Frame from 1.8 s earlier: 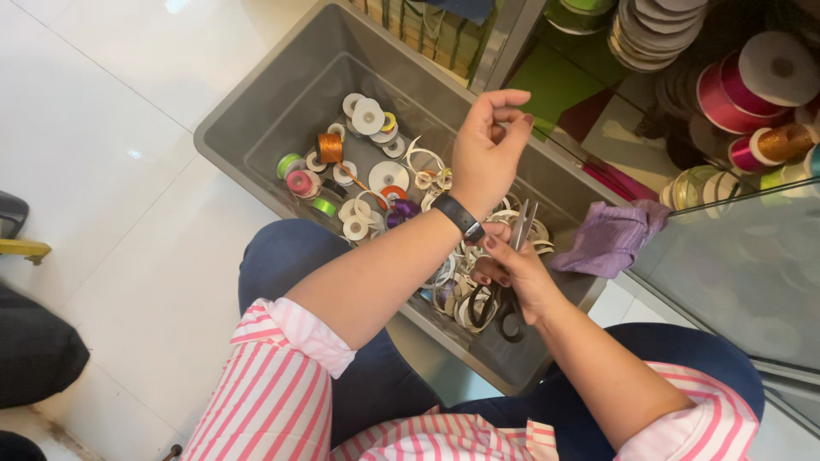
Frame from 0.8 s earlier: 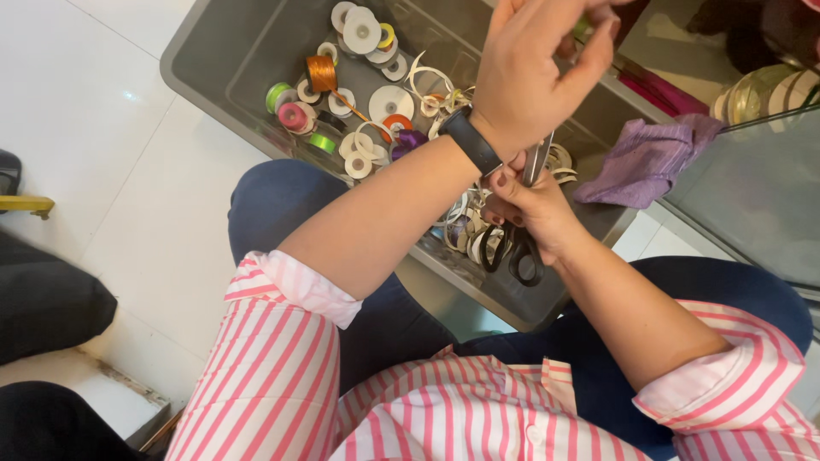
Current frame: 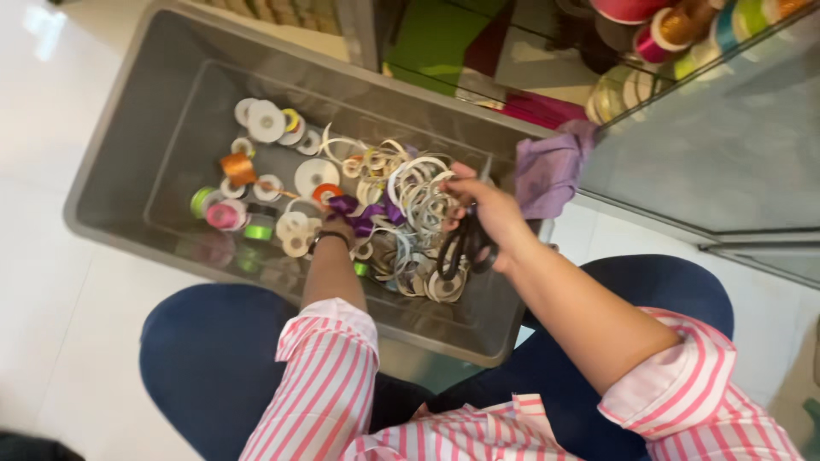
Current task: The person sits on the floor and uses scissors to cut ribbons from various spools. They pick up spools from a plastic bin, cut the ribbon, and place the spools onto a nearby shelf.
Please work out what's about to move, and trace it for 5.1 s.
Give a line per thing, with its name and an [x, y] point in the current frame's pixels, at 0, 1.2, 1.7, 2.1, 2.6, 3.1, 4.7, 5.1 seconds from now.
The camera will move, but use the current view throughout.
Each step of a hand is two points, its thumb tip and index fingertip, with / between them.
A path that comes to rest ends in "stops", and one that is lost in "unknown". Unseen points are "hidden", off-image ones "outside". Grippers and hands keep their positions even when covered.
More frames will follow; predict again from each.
black-handled scissors: [471, 230] [483, 218] [494, 211] [491, 209] [492, 208] hidden [533, 229] [481, 204]
lavender ribbon spool: hidden [435, 138] [446, 147] [437, 152] [437, 155] [409, 127] hidden hidden
thin white spool of grey ribbon: hidden [451, 169] [461, 185] [456, 182] [461, 179] hidden [451, 175] [420, 154]
left hand: [374, 191]/[360, 186] [409, 175]/[408, 161] [457, 193]/[444, 142] [457, 185]/[435, 142] [452, 191]/[444, 134] [427, 153]/[397, 99] unknown
right hand: [447, 185]/[450, 170] [481, 148]/[451, 127] [467, 168]/[466, 133] [475, 173]/[467, 127] [473, 175]/[469, 131] [429, 260]/[420, 237] [466, 184]/[459, 147] [434, 165]/[457, 137]

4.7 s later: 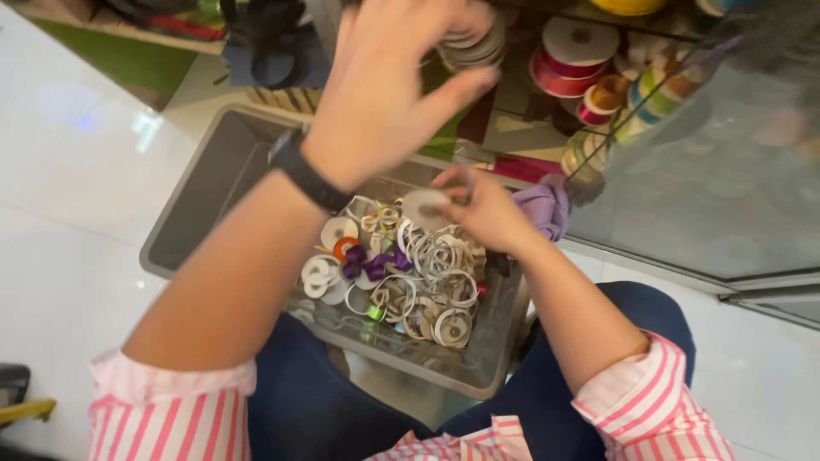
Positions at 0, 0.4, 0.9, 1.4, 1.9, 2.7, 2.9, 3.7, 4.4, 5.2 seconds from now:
black-handled scissors: [497, 250] [454, 232] [473, 241] [561, 253] [480, 234] [544, 243] [512, 263] [513, 254] [492, 215] [489, 225]
purple cloth: [545, 206] [545, 206] [545, 206] [536, 207] [509, 220] [500, 250] [503, 227] [489, 247] stops
thin white spool of grey ribbon: [428, 209] [404, 195] [402, 170] [383, 158] [437, 197] [413, 170] [443, 92] hidden hidden hidden
right hand: [439, 215]/[433, 188] [415, 201]/[433, 182] [441, 222]/[460, 178] [514, 242]/[510, 223] [444, 211]/[457, 198] [501, 240]/[496, 212] [470, 272]/[462, 233] [484, 231]/[470, 213] [483, 181]/[480, 159] [482, 199]/[476, 177]

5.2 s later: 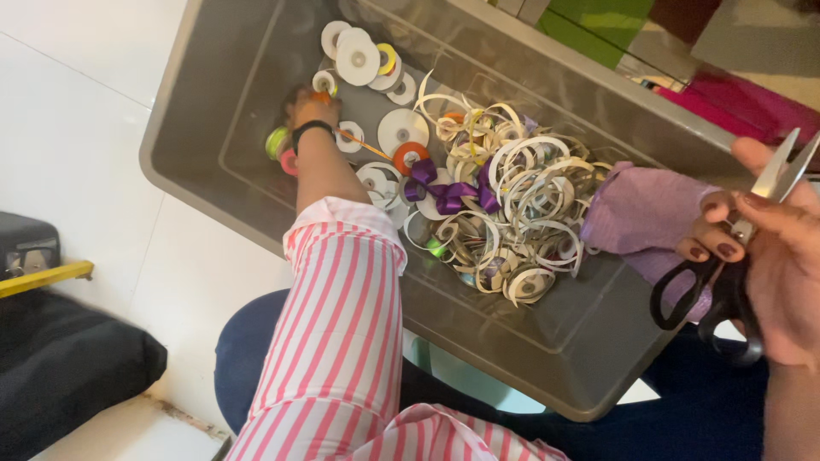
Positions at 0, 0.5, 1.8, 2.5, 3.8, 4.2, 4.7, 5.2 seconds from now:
black-handled scissors: [730, 250] [740, 272] [735, 326] hidden outside outside [787, 277] [749, 276]
orange cord spool with black ends: [320, 100] [451, 144] outside [633, 302] [773, 258] [808, 246] [771, 224] [755, 246]
left hand: [336, 97]/[306, 85] [436, 166]/[457, 128] [729, 276]/[741, 235] [677, 260]/[665, 239] [752, 325]/[693, 170] [719, 263]/[704, 199] [705, 253]/[699, 224] [717, 301]/[704, 164]
right hand: [740, 200]/[733, 144] [728, 222]/[731, 155] [778, 254]/outside [625, 242]/[656, 238] [801, 258]/[761, 260] outside [768, 194]/[806, 186] [728, 200]/[771, 180]

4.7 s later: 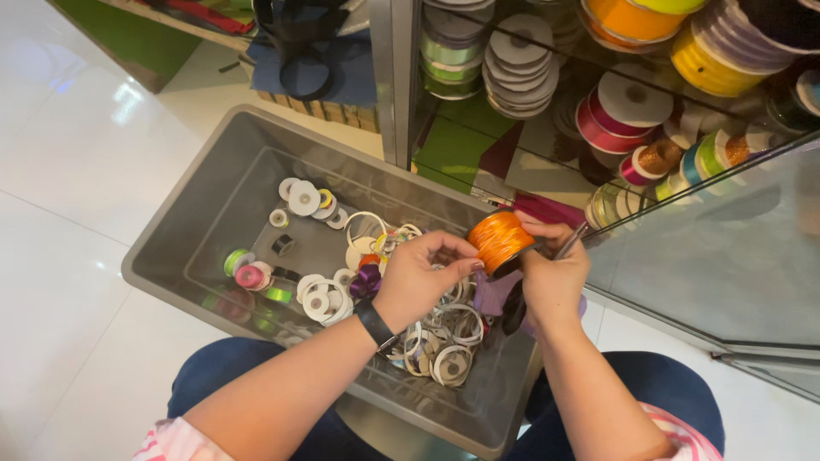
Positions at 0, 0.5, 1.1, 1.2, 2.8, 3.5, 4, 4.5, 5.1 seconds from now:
black-handled scissors: [536, 279] [522, 284] [513, 294] [512, 294] [544, 277] [538, 301] [566, 335] [570, 337] [529, 315]
orange cord spool with black ends: [500, 242] [495, 253] [463, 234] [458, 229] [639, 117] hidden hidden hidden hidden
small pink ribbon spool: [251, 275] [251, 275] [251, 275] [251, 275] [251, 275] [251, 275] [251, 275] [313, 289] [343, 301]
left hand: [481, 264]/[474, 249] [484, 282]/[466, 219] [474, 268]/[448, 191] [468, 258]/[437, 185] [438, 271]/[440, 246] [279, 201]/[269, 177] [236, 253]/[229, 249] [325, 279]/[316, 285] [372, 297]/[355, 279]
right hand: [512, 237]/[521, 229] [495, 241]/[512, 230] [490, 261]/[504, 217] [497, 254]/[509, 221] [553, 245]/[581, 231] [557, 246]/[563, 221] [562, 302]/[556, 247] [578, 300]/[566, 269] [547, 256]/[539, 236]

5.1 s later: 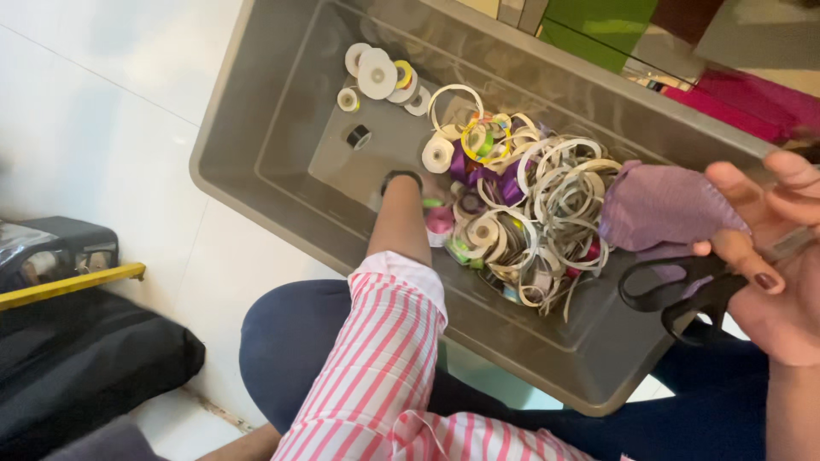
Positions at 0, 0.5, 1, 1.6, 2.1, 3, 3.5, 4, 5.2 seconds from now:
black-handled scissors: [711, 284] [693, 264] [703, 272] outside outside [797, 278] [810, 297] [752, 237] outside
purple cloth: [666, 215] [666, 215] [666, 215] [666, 215] [666, 215] [666, 215] [666, 215] [664, 234] outside
white spool of yellow-orange ribbon: hidden hidden hidden hidden hidden hidden [560, 223] [608, 187] [648, 213]
white ribbon spool: [377, 74] [377, 68] [443, 103] stops
tangle of cardboard rings and scraps: [545, 211] [545, 211] [545, 211] [597, 251] [578, 235] [579, 292] stops
left hand: [458, 195]/[436, 168] [378, 51]/[342, 45] [497, 142]/[497, 124] [558, 262]/[562, 252] [510, 200]/[527, 194] [538, 227]/[545, 211] [543, 252]/[573, 198] [600, 223]/[611, 147] [625, 245]/[662, 189]
right hand: [778, 192]/[782, 160] [744, 195]/[737, 159] [738, 199]/[738, 170] outside outside outside [788, 220]/[803, 168] [703, 242]/[720, 221] outside

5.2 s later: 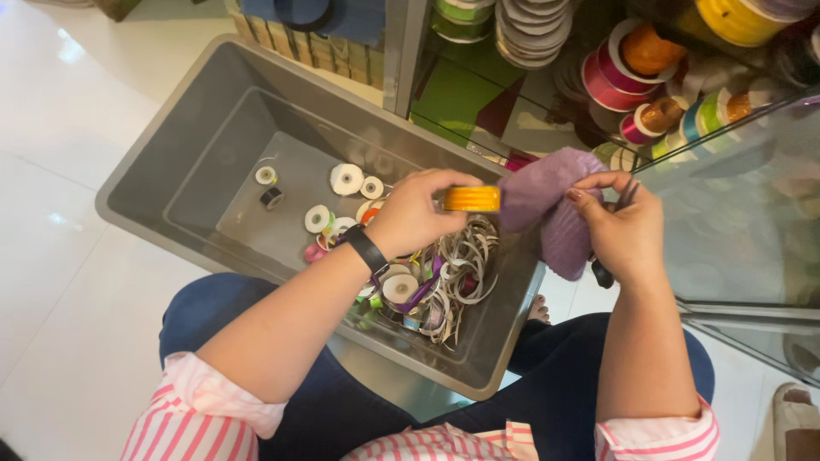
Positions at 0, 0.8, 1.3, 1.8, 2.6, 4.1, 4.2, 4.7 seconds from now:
black-handled scissors: [615, 228] [575, 251] [509, 258] [510, 249] [419, 233] [422, 238] stops
purple cloth: [553, 202] [518, 257] [480, 223] stops
white spool of yellow-orange ribbon: [473, 199] [478, 191] [502, 192] [546, 171] [574, 89] [603, 103] [606, 95] [609, 123]
left hand: [465, 219]/[477, 185] [467, 213]/[472, 179] [486, 224]/[499, 194] [501, 275]/[493, 235] [392, 256]/[405, 223] [394, 261]/[405, 230] stops
right hand: [567, 201]/[574, 192] [537, 211]/[531, 190] [519, 191]/[511, 183] [556, 172]/[551, 181] [585, 79]/[594, 78] [616, 101]/[610, 117] [621, 93]/[611, 109] [617, 128]/[605, 133]

